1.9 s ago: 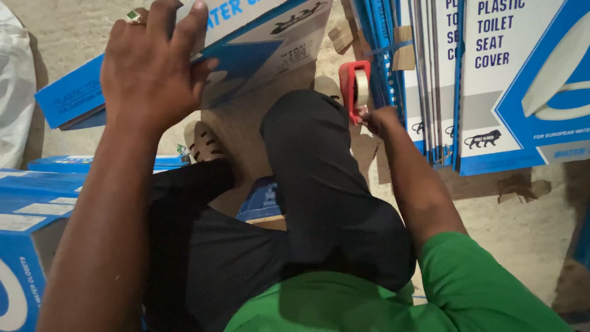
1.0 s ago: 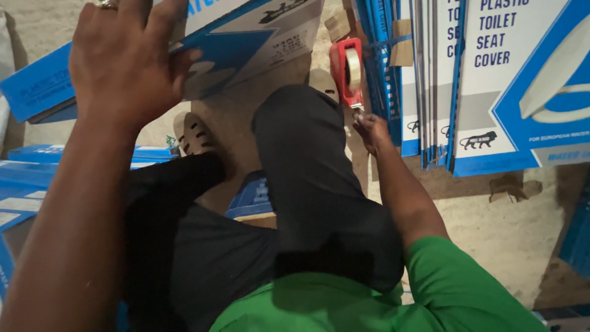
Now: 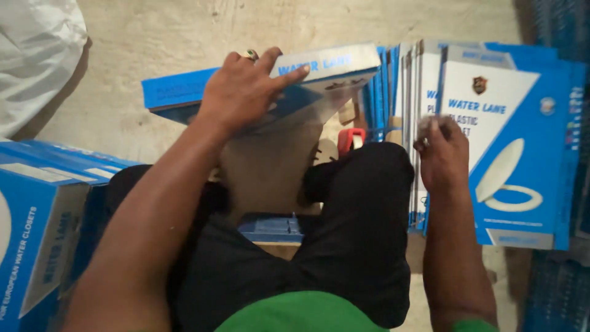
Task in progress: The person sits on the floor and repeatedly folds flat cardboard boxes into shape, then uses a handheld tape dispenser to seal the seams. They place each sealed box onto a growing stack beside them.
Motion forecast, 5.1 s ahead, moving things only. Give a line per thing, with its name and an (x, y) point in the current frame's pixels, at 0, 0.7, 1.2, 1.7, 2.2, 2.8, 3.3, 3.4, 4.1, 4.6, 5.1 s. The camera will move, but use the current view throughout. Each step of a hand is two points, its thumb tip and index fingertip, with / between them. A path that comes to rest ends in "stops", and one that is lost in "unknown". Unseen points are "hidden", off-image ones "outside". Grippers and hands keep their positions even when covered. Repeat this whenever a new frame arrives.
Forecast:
blue and white cardboard box: (281, 106) (272, 101) (276, 101) (276, 102) (270, 97) (291, 99) (289, 83) (290, 78) (285, 72) (277, 76) (278, 72)
left hand: (280, 94)/(305, 70) (279, 93)/(303, 78) (279, 93)/(303, 77) (279, 92)/(302, 75) (278, 90)/(304, 75) (249, 105)/(256, 69) (222, 96)/(216, 62) (220, 97)/(217, 64) (210, 92)/(207, 66) (199, 97)/(204, 74) (203, 99)/(210, 74)
right hand: (430, 127)/(426, 127) (347, 75)/(347, 83) (345, 83)/(365, 86) (337, 100)/(378, 48) (344, 84)/(377, 41) (366, 80)/(401, 33) (425, 144)/(453, 128) (443, 165)/(479, 157) (402, 205)/(418, 195) (347, 175)/(357, 171) (344, 171)/(350, 166)

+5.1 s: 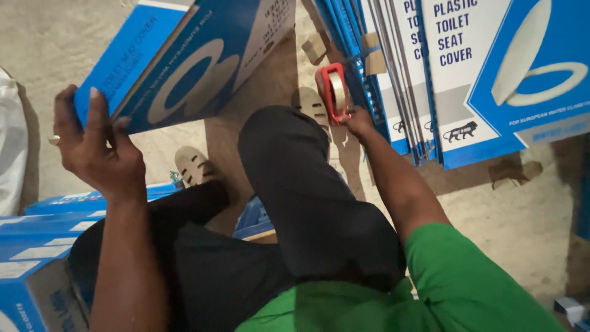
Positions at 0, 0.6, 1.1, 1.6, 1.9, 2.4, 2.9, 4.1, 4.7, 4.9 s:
blue and white cardboard box: (189, 55) (182, 69) (188, 71) (171, 79) (170, 80) (153, 78) (114, 68) (129, 93) (160, 91) (173, 89)
left hand: (119, 126)/(102, 98) (111, 123)/(95, 95) (112, 120)/(99, 93) (104, 128)/(96, 94) (106, 118)/(92, 86) (122, 112)/(93, 100) (115, 110)/(86, 92) (135, 110)/(75, 94) (172, 100)/(121, 65) (182, 93)/(145, 63)
right hand: (337, 122)/(343, 113) (331, 111)/(335, 114) (338, 111)/(341, 118) (345, 122)/(347, 124) (348, 143)/(351, 144) (314, 71)/(313, 64) (112, 74)/(132, 84) outside (266, 122)/(277, 106) (262, 112)/(274, 99)

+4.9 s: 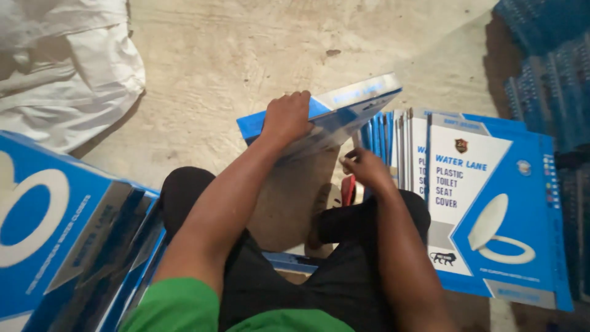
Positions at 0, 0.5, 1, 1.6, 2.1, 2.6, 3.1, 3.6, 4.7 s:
blue and white cardboard box: (324, 120) (252, 23) (0, 137) outside (55, 209) stops
blue and white cardboard box: (493, 207) (493, 207) (493, 207) (493, 207) (493, 207) (493, 207) (509, 198) outside (329, 140)
left hand: (311, 127)/(304, 105) (212, 32)/outside (125, 182)/(96, 181) (95, 229)/(100, 233) (187, 199)/(180, 201) (279, 181)/(268, 172) (295, 183)/(286, 175) (306, 184)/(297, 172) (257, 100)/(233, 106)
right hand: (342, 161)/(348, 159) (357, 156)/(364, 157) (351, 148)/(357, 144) (346, 149)/(350, 146) (417, 140)/(421, 139) (430, 236)/(466, 226) (444, 241)/(458, 231) outside (431, 124)/(406, 130)

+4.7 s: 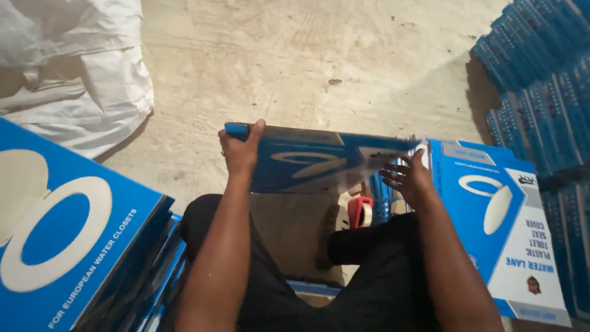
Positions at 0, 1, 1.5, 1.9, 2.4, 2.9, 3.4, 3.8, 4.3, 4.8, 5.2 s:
blue and white cardboard box: (327, 161) (316, 157) (315, 156) (323, 155) (316, 153) (311, 156) (305, 146) (306, 149) (308, 149) (303, 155) (304, 158)
left hand: (262, 125)/(236, 130) (257, 122)/(226, 124) (274, 139)/(235, 119) (272, 143)/(241, 117) (265, 149)/(247, 121) (249, 152)/(244, 131) (244, 136)/(229, 113) (250, 121)/(238, 109) (247, 117)/(225, 114) (249, 125)/(235, 113) (245, 126)/(235, 111)
right hand: (418, 147)/(395, 153) (334, 154)/(334, 131) (298, 141)/(296, 123) (280, 139)/(271, 125) (296, 142)/(287, 122) (382, 153)/(381, 131) (376, 135)/(400, 119) (378, 135)/(389, 118) (379, 126)/(396, 124) (345, 131)/(369, 101) (310, 146)/(317, 118)

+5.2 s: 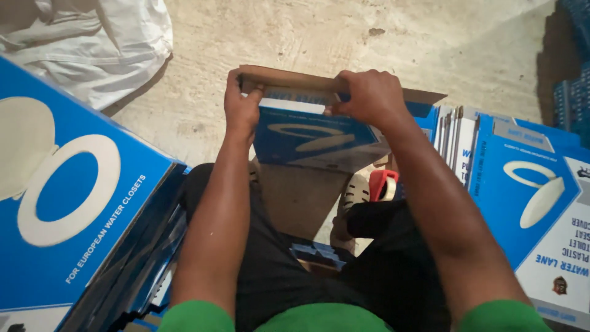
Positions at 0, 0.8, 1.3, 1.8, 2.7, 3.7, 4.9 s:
blue and white cardboard box: (323, 129) (330, 129) (342, 123) (332, 127) (351, 125) (346, 131) (344, 131)
left hand: (260, 87)/(250, 69) (315, 125)/(321, 84) (358, 115)/(375, 82) (371, 115)/(396, 84) (362, 112)/(365, 88) (357, 119)/(355, 103) (347, 117)/(339, 106)
right hand: (330, 117)/(342, 84) (354, 123)/(362, 89) (397, 117)/(407, 92) (404, 117)/(405, 94) (388, 231)/(391, 228) (381, 201)/(385, 209) (385, 211)/(384, 212)

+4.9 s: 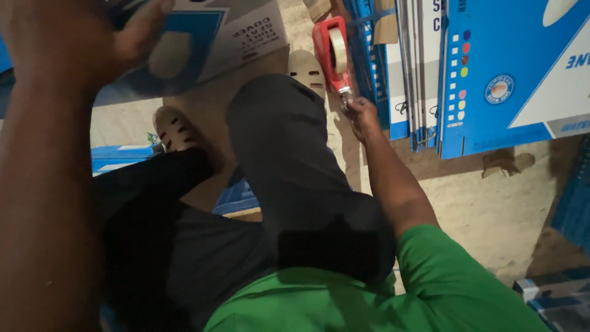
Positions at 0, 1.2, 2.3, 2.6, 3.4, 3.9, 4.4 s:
blue and white cardboard box: (166, 51) (116, 72) (145, 65) (139, 60) outside outside outside
left hand: (147, 24)/(120, 6) (183, 29)/outside (189, 36)/outside (189, 37)/outside (64, 43)/outside (76, 32)/outside (78, 39)/outside
right hand: (350, 100)/(350, 101) outside/(292, 3) (268, 4)/outside outside outside outside outside

